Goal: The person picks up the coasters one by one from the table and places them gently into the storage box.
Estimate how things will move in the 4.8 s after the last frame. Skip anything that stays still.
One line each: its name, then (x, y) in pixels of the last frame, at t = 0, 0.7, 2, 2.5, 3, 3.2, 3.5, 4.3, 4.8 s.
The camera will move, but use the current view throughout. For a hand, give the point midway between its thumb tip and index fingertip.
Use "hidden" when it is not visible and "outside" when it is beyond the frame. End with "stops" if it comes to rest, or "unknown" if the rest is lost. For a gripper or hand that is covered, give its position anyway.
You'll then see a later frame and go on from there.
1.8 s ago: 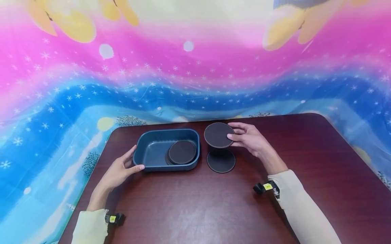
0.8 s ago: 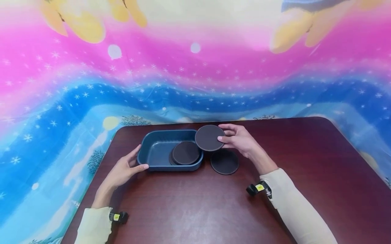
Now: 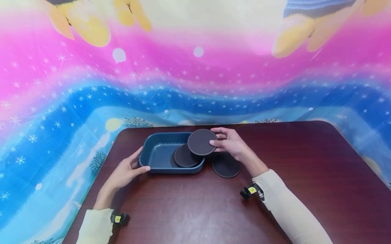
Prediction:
round dark brown coaster: (202, 142) (195, 144) (188, 149) (188, 150) (189, 152) stops
right hand: (212, 136) (204, 138) (195, 141) (194, 142) (194, 141) (200, 139) (213, 139) (230, 153) (230, 162)

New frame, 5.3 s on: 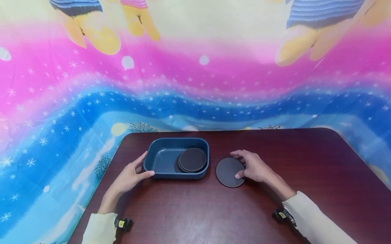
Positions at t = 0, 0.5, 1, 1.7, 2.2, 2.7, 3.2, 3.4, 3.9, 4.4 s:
round dark brown coaster: (231, 172) (236, 168) (236, 165) (238, 160) (236, 157) (235, 155) (234, 155) (233, 155) (231, 153) (226, 152)
right hand: (235, 165) (240, 161) (243, 157) (246, 152) (246, 150) (245, 149) (245, 150) (245, 149) (241, 148) (237, 146)

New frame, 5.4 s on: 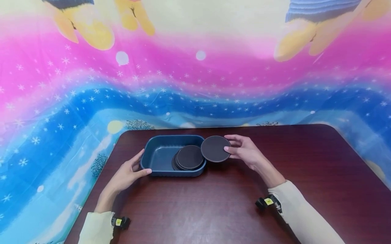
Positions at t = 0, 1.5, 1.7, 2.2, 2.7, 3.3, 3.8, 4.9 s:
round dark brown coaster: (216, 149) (198, 150) (197, 150) (193, 150) (191, 150) (190, 151) (190, 151) hidden
right hand: (227, 143) (208, 143) (207, 143) (202, 143) (199, 143) stops

